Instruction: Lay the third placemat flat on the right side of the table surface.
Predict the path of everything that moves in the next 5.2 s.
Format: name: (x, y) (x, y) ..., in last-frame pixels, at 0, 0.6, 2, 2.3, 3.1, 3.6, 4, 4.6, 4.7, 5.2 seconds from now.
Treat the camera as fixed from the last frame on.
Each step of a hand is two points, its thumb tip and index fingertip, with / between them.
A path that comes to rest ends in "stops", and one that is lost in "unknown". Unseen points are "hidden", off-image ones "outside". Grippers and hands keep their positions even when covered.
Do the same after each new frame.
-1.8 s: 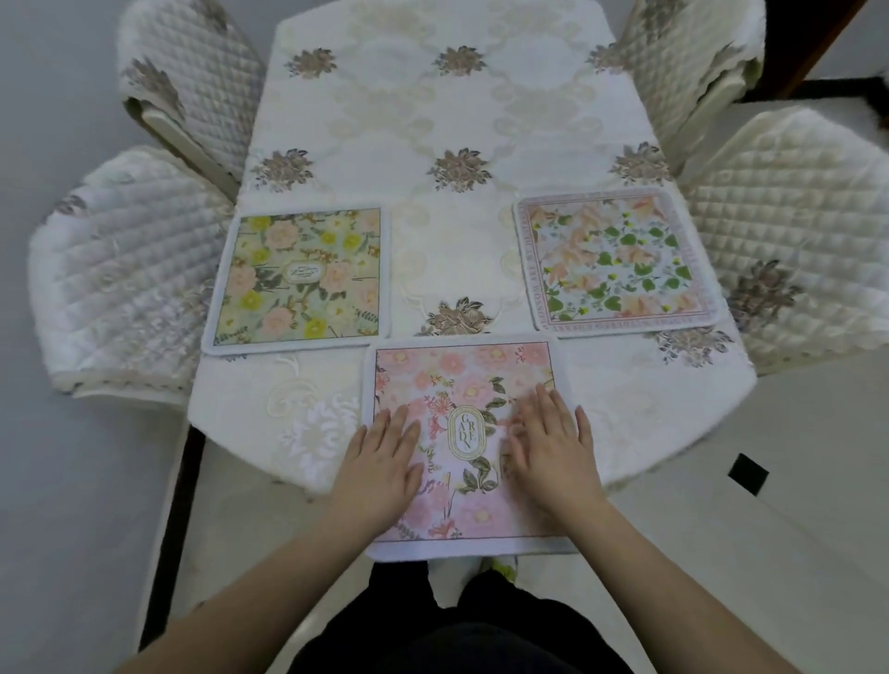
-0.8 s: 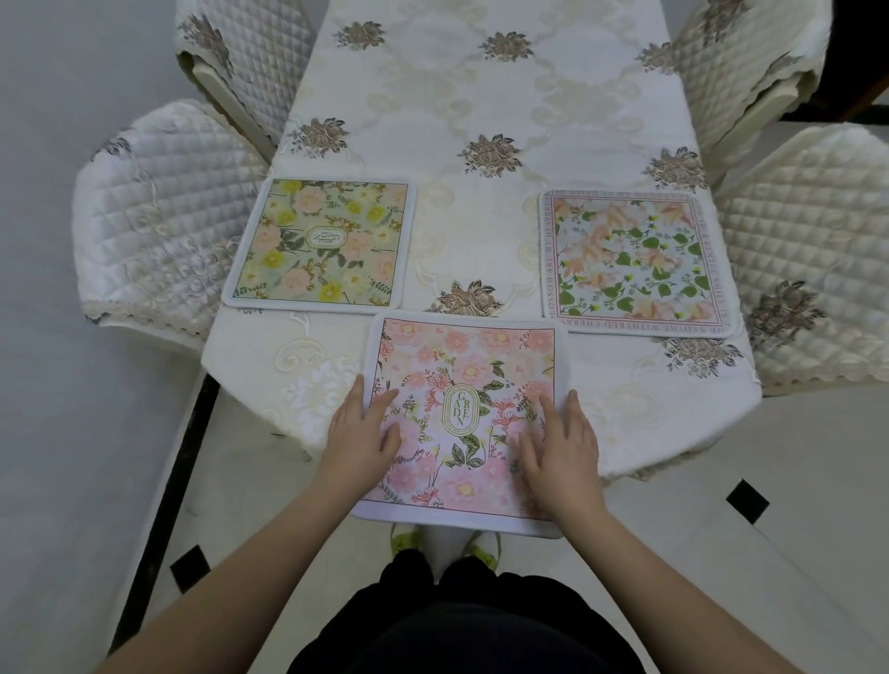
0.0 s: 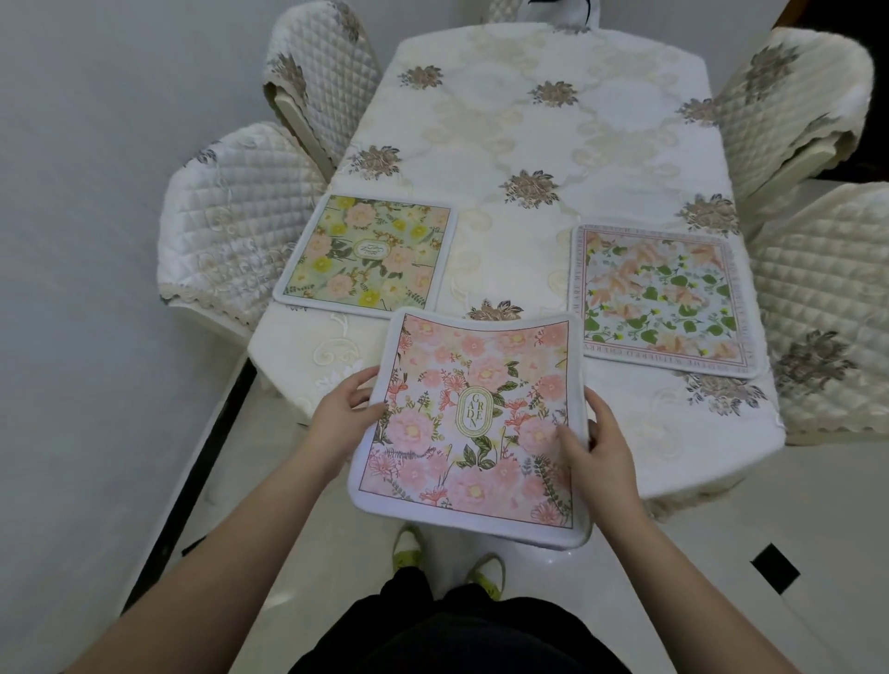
pink floral placemat: (475, 413) (347, 389) (37, 373) (13, 326) outside (90, 172) (142, 124) (238, 101) (247, 103) (289, 119)
left hand: (384, 407)/(384, 368) (227, 419)/(217, 379) outside outside outside (21, 173)/(10, 149) (84, 117)/(82, 95) (208, 73)/(215, 57) (220, 70)/(230, 55) (267, 73)/(279, 60)
right hand: (560, 425)/(578, 387) (457, 384)/(470, 342) (144, 338)/(154, 299) (121, 294)/(110, 257) (82, 228)/(73, 193) (160, 175)/(156, 142) (203, 133)/(203, 100) (261, 131)/(283, 115) (268, 134)/(289, 118) (301, 161)/(332, 157)

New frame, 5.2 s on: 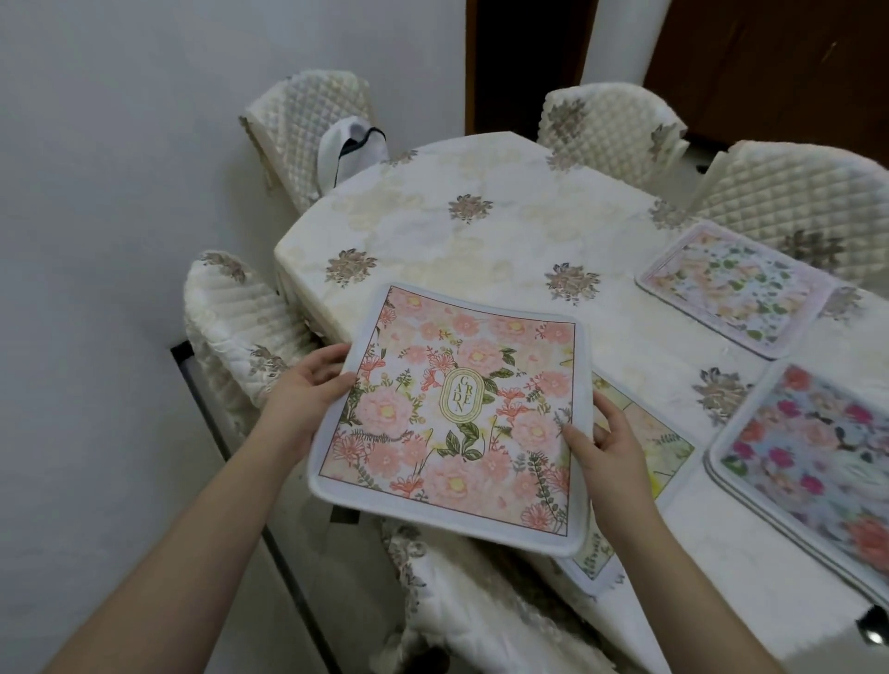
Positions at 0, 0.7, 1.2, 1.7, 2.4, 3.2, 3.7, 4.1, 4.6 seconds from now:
pink floral placemat: (461, 397) (433, 337) (434, 325) (399, 301) (395, 294) (405, 304) (399, 298) stops
left hand: (355, 375)/(355, 350) (362, 299)/(368, 281) (370, 281)/(378, 264) (351, 261)/(360, 247) (355, 256)/(362, 243) (363, 264)/(368, 257) (375, 245)/(384, 237) (425, 266)/(442, 262) (414, 265)/(431, 249)
right hand: (563, 423)/(584, 390) (501, 371)/(531, 352) (495, 366)/(523, 348) (442, 330)/(469, 323) (430, 329)/(449, 324) (440, 337)/(457, 333) (442, 303)/(459, 295) (432, 272)/(455, 262) (445, 287)/(473, 279)

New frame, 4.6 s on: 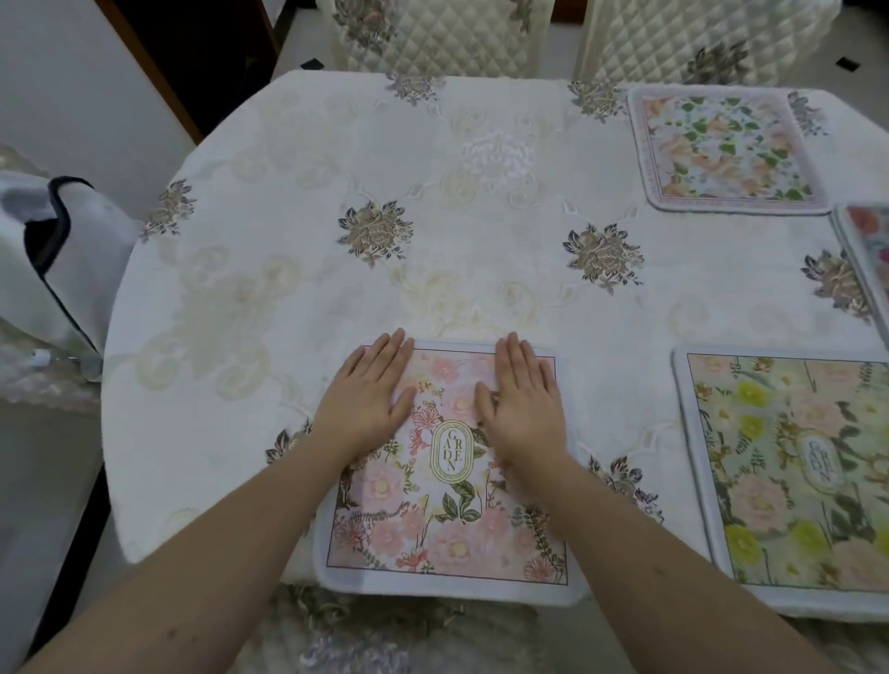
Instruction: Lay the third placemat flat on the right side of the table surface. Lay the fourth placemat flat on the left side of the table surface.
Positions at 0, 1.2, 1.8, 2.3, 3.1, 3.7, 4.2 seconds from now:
left hand: (410, 385)/(403, 338) (402, 458)/(391, 405) (421, 500)/(412, 448) (361, 536)/(358, 474) (373, 575)/(365, 503) (637, 643)/(602, 544) outside
right hand: (486, 384)/(507, 341) (515, 453)/(535, 409) (438, 508)/(454, 459) (521, 538)/(531, 483) (488, 603)/(519, 529) (712, 663)/(733, 583) outside

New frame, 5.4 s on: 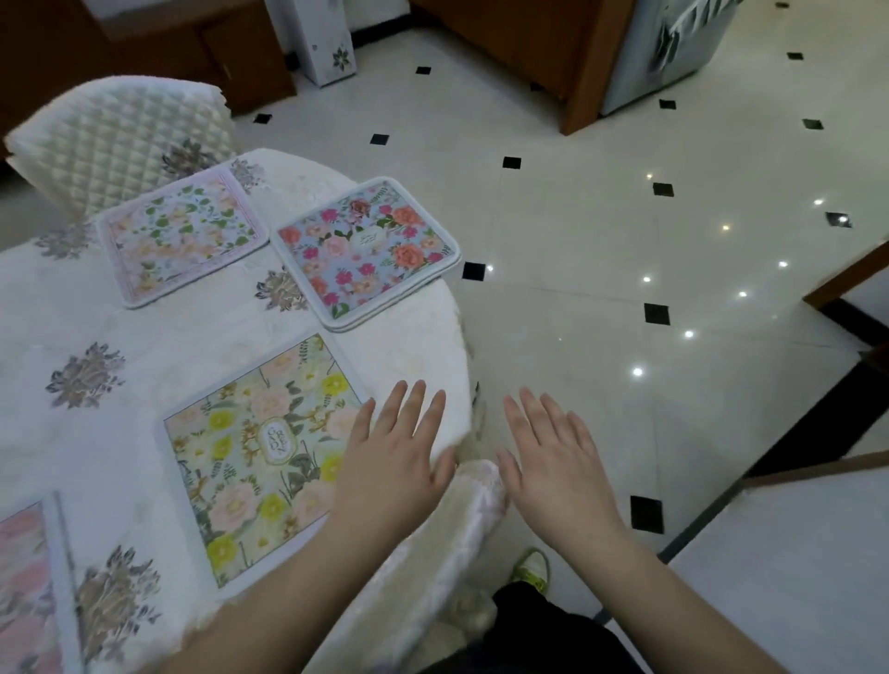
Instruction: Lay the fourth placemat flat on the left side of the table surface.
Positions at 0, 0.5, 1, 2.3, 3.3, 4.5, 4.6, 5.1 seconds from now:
blue placemat with pink roses: (367, 243) (367, 243) (367, 243) (367, 243) (367, 243) (370, 226) stops
left hand: (454, 444)/(437, 394) (511, 364)/(482, 320) (507, 320)/(483, 291) (438, 211)/(411, 227) (377, 229)/(354, 259) (384, 267)/(375, 293) (384, 272)/(376, 296) (390, 254)/(370, 270)
right hand: (502, 440)/(510, 388) (539, 366)/(535, 325) (548, 310)/(542, 269) (448, 172)/(425, 150) (353, 208)/(323, 211) (340, 189)/(317, 195) (336, 183)/(312, 185) (344, 175)/(329, 181)

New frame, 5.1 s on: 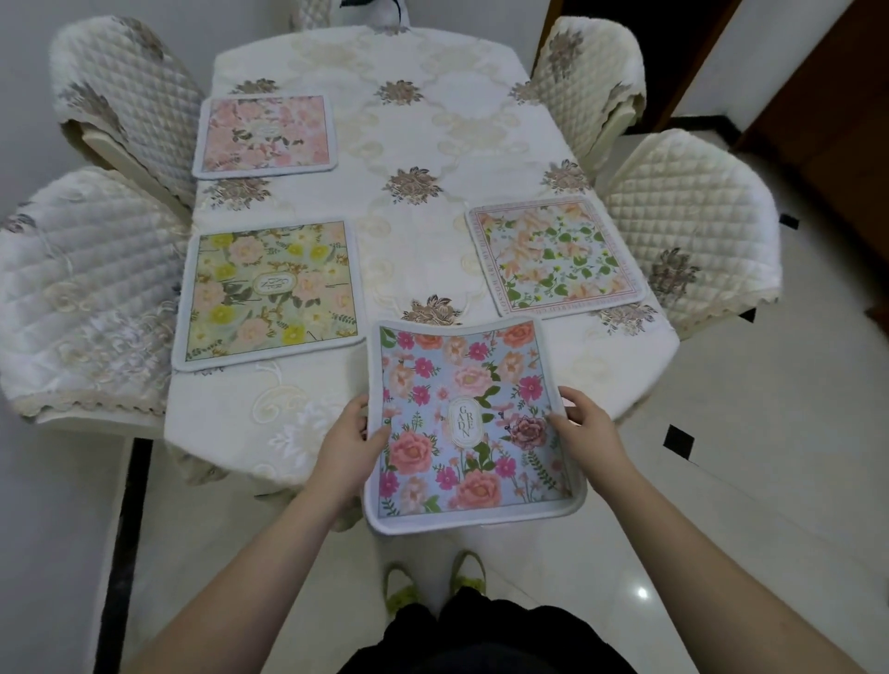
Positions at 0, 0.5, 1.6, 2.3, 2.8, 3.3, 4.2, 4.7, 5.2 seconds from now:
blue placemat with pink roses: (465, 421) (590, 439) outside outside outside outside (850, 86) (810, 60) (744, 29)
left hand: (392, 423)/(381, 394) (491, 403)/(482, 369) (828, 403)/(844, 374) (888, 314)/outside outside (856, 182)/(856, 158) (786, 87)/(782, 68) (759, 66)/(757, 48) (701, 37)/(692, 22)
right hand: (551, 409)/(548, 389) (693, 465)/(708, 440) outside outside outside outside outside (842, 64)/(846, 50) (772, 26)/(775, 13)

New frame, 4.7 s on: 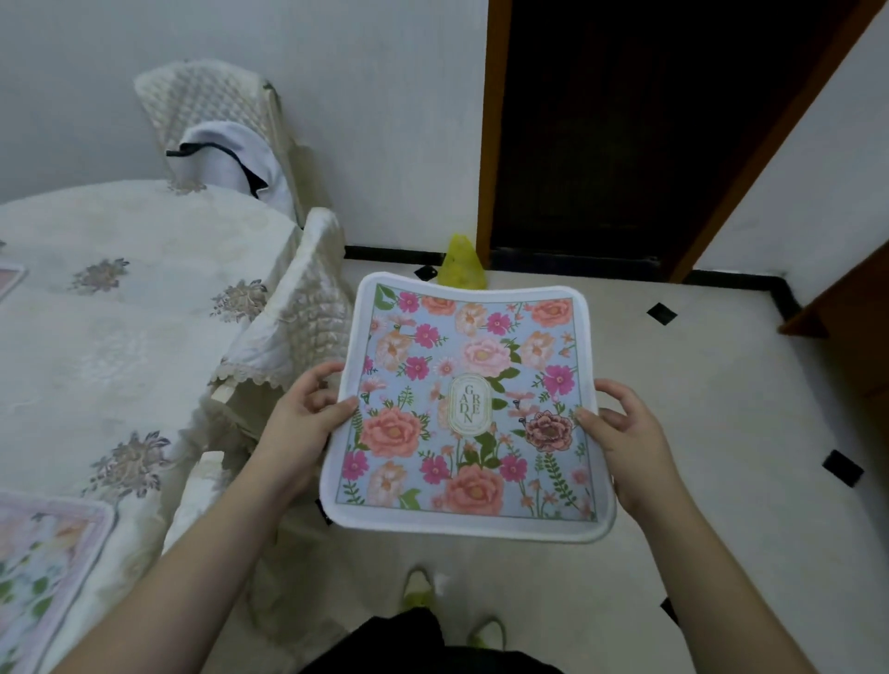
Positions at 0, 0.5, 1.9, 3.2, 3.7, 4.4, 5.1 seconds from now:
blue placemat with pink roses: (469, 404) (428, 302) (388, 157) (278, 141) (230, 185) (183, 236) (183, 296)
left hand: (355, 399)/(349, 369) (336, 307)/(326, 283) (327, 176)/(314, 159) (237, 170)/(220, 153) (194, 215)/(176, 205) (152, 273)/(136, 278) (139, 349)/(135, 359)
right hand: (575, 410)/(584, 387) (514, 293)/(519, 274) (434, 137)/(434, 126) (301, 120)/(295, 115) (252, 165)/(244, 159) (205, 208)/(194, 210) (215, 255)/(204, 263)

